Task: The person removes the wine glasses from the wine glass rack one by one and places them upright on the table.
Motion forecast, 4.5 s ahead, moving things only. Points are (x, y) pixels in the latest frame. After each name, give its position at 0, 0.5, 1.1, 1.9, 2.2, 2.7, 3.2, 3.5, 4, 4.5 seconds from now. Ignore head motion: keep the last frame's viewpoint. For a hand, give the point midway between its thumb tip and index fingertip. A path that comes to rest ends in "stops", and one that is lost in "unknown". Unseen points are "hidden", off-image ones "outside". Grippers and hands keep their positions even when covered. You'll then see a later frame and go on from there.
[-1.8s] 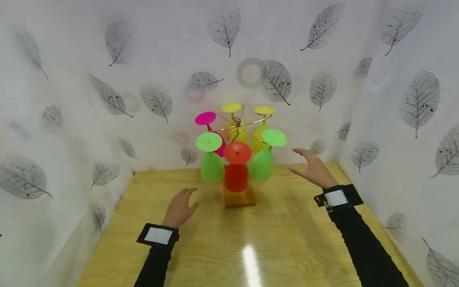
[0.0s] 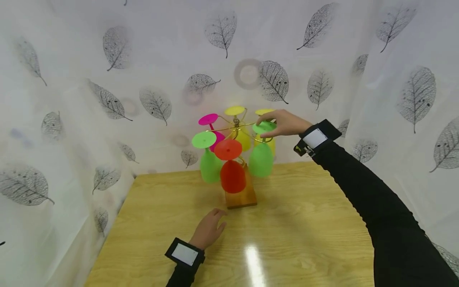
green plastic wine glass: (262, 152) (266, 152) (251, 146) (297, 159) (300, 178) (287, 181) (269, 188) (235, 205) (168, 190) (172, 186)
left hand: (226, 220) (225, 219) (218, 215) (253, 206) (272, 192) (283, 174) (272, 183) (239, 198) (167, 181) (170, 176)
right hand: (258, 133) (264, 135) (248, 126) (325, 145) (330, 173) (301, 185) (285, 185) (291, 186) (298, 183) (302, 185)

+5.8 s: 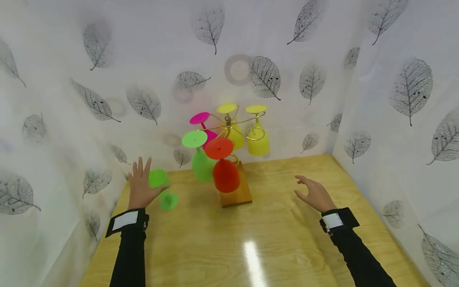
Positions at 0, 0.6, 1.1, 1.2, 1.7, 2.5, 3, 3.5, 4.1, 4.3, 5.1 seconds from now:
yellow plastic wine glass: (257, 134) (257, 134) (257, 134) (257, 134) (257, 134) (261, 134) (252, 133) (254, 126) (281, 137) (288, 157) (262, 191)
left hand: (160, 172) (189, 186) (205, 201) (210, 205) (213, 198) (197, 190) (189, 176) (192, 179) (191, 184) (191, 186) (202, 187)
right hand: (295, 184) (295, 172) (259, 104) (253, 103) (248, 107) (255, 109) (245, 108) (247, 104) (287, 113) (296, 132) (282, 176)

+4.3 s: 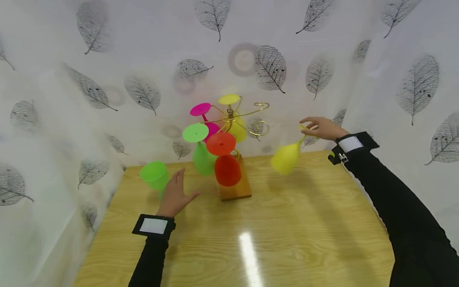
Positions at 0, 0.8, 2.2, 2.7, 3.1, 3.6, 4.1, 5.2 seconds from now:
yellow plastic wine glass: (290, 152) (263, 186) (255, 188) (257, 192) (265, 195) (298, 165) (307, 151) (300, 152)
left hand: (192, 180) (203, 182) (255, 182) (258, 186) (268, 187) (254, 198) (191, 197) (186, 194)
right hand: (300, 127) (284, 173) (267, 180) (257, 186) (261, 187) (299, 155) (308, 140) (303, 140)

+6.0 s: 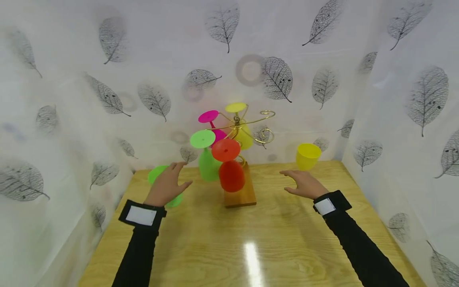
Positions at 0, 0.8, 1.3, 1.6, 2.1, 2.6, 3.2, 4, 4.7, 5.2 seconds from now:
green plastic wine glass: (208, 158) (210, 158) (207, 154) (210, 148) (216, 151) (203, 162) (212, 211) (272, 199) (279, 183) (280, 185)
left hand: (189, 172) (209, 141) (206, 131) (208, 127) (218, 128) (199, 143) (213, 194) (269, 196) (267, 203) (271, 202)
right hand: (282, 181) (284, 186) (283, 188) (284, 189) (284, 191) (281, 192) (281, 190) (283, 182) (293, 165) (290, 165)

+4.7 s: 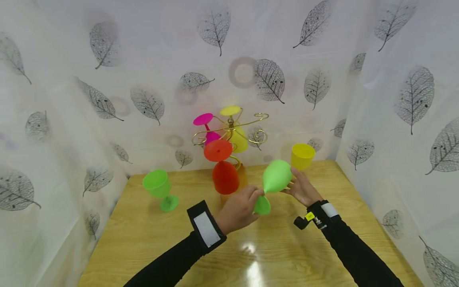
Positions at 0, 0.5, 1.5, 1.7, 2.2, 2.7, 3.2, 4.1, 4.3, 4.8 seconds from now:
green plastic wine glass: (273, 183) (275, 185) (257, 197) (249, 203) (182, 201) (175, 194) (178, 179) (179, 174) stops
left hand: (262, 204) (266, 203) (257, 194) (250, 200) (182, 196) (173, 189) (173, 172) (196, 182) (201, 187) (205, 191)
right hand: (287, 166) (285, 165) (258, 193) (259, 194) (274, 187) (274, 186) (274, 186) (278, 185) (274, 185) (220, 155)

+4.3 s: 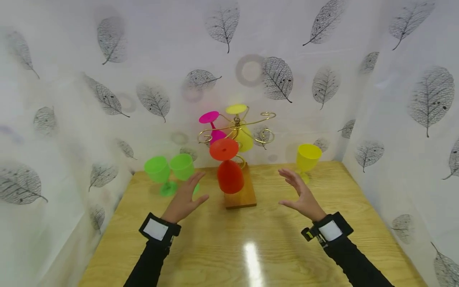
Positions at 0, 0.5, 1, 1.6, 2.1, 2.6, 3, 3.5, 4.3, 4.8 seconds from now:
red plastic wine glass: (229, 169) (229, 169) (228, 168) (226, 159) (237, 151) (255, 171) (251, 186) (238, 186) (240, 192) (267, 192)
left hand: (207, 185) (210, 189) (214, 195) (212, 195) (212, 196) (214, 200) (218, 200) (224, 181) (244, 187) (247, 195)
right hand: (281, 185) (227, 155) (213, 155) (214, 139) (226, 130) (257, 154) (281, 172) (269, 182) (246, 184) (267, 184)

